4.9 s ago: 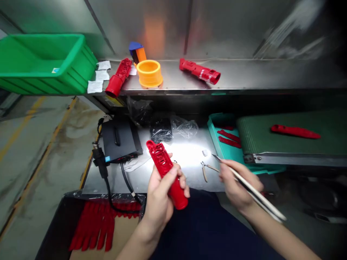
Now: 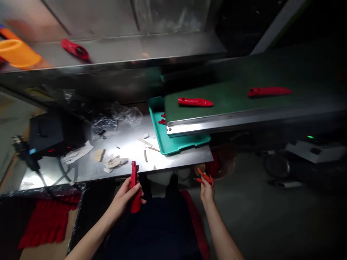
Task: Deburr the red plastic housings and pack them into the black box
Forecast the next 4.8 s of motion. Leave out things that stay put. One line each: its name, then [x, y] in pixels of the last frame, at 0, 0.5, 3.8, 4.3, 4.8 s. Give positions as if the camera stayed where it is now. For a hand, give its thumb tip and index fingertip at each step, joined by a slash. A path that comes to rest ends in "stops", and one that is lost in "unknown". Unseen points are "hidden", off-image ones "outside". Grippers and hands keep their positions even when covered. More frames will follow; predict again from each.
red plastic housing: [135, 188] [40, 199] outside outside outside
black heat gun: [26, 154] [26, 154] hidden hidden outside
left hand: [142, 183]/[139, 178] [46, 189]/[54, 187] outside outside outside

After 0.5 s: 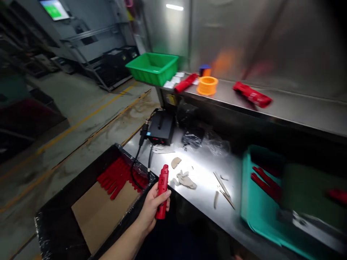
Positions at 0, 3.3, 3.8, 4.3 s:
red plastic housing: [162, 191] [114, 129] [113, 128] [108, 134]
left hand: [172, 189]/[168, 184] [114, 135]/[111, 136] [114, 133]/[111, 136] [108, 130]/[114, 136]

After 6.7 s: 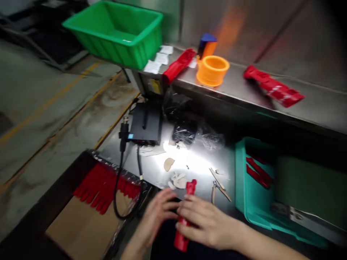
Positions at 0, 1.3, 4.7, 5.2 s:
red plastic housing: [185, 215] [190, 211] outside outside
white cloth: [177, 180] [183, 182] outside [252, 257]
right hand: [197, 226]/[186, 223] [178, 186]/[178, 183] outside outside

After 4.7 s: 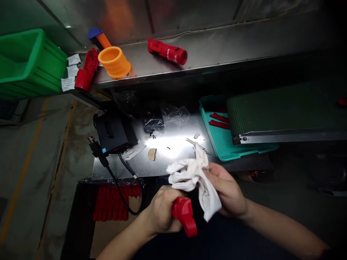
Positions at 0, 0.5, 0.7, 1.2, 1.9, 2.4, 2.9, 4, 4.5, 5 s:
red plastic housing: [184, 214] [185, 203] [176, 191] [168, 192] [135, 170] [120, 168] [139, 164] [147, 172] [142, 176] [140, 173]
white cloth: [195, 179] [186, 183] [186, 180] [173, 172] [165, 148] [172, 150] stops
small black clip: hidden hidden hidden hidden hidden [150, 137] [146, 163] [157, 169] [151, 188] [145, 187]
left hand: [182, 207]/[184, 202] [182, 203]/[188, 199] [184, 196]/[183, 183] [173, 188]/[174, 176] [142, 161]/[139, 164] [123, 160]/[122, 162] [146, 156]/[145, 156] [148, 162]/[151, 160] [131, 170]/[148, 164] [128, 168]/[146, 160]
right hand: [196, 169]/[184, 181] [187, 177]/[185, 191] [184, 198]/[182, 196] [162, 175]/[164, 183] [159, 146]/[164, 149] [148, 141]/[149, 139] [147, 162]/[150, 165] [163, 171]/[154, 168] [155, 194]/[154, 193] [152, 188]/[144, 191]

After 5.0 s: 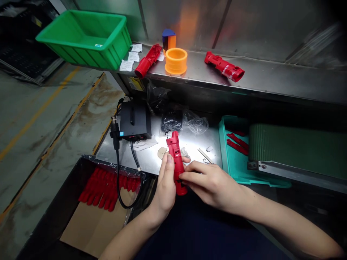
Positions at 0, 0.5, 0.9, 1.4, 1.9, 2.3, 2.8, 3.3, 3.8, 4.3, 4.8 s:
red plastic housing: [176, 163] [171, 151] [175, 147] [180, 150] [179, 159] [181, 167] [187, 169] [187, 168] [186, 167] [185, 167] [180, 164]
small cutting pliers: [206, 162] [206, 162] [206, 162] [207, 163] [207, 165] [206, 175] [215, 183] [197, 182] [195, 181] [189, 181] [184, 183]
small black clip: [180, 178] [186, 167] [190, 165] [193, 166] [187, 171] [186, 182] [189, 184] [189, 185] [188, 183] [188, 183] [183, 180]
left hand: [169, 155]/[182, 153] [167, 152]/[173, 149] [175, 150]/[179, 146] [193, 167]/[188, 148] [177, 155]/[178, 150] [172, 155]/[187, 164] [185, 154]/[193, 163] [184, 153]/[193, 162] [183, 152]/[191, 161] [184, 153]/[190, 164] unknown
right hand: [187, 181]/[178, 182] [185, 170]/[184, 161] [189, 167]/[187, 158] [197, 164]/[197, 159] [206, 162]/[208, 161] [206, 169]/[204, 170] [220, 197]/[209, 183] [207, 187]/[206, 182] [205, 181]/[206, 179] [204, 181]/[200, 178] [198, 179]/[196, 178]

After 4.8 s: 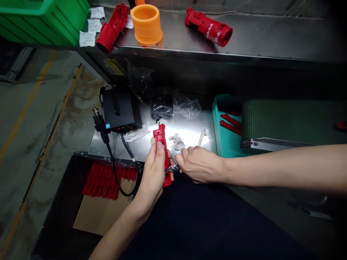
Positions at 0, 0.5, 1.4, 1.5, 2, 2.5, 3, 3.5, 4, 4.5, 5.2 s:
red plastic housing: [161, 151] [155, 149] [157, 156] [150, 153] [120, 156] [113, 159] [109, 161] [114, 162] [113, 160] [115, 159] [107, 161]
small cutting pliers: [176, 168] [183, 157] [183, 162] [182, 163] [175, 169] [174, 168] [173, 168] stops
small black clip: [164, 167] [158, 165] [161, 174] [160, 170] [154, 171] [154, 169] [154, 169] [157, 170] [156, 170] [157, 169] [151, 171]
right hand: [186, 164]/[184, 163] [192, 157]/[187, 155] [192, 158]/[188, 156] [192, 160]/[188, 159] [186, 169]/[185, 170] [188, 169]/[185, 170] [185, 169]/[183, 171] [184, 169]/[183, 170] [186, 170]/[181, 169] [186, 169]/[181, 168] [183, 171]/[180, 169]

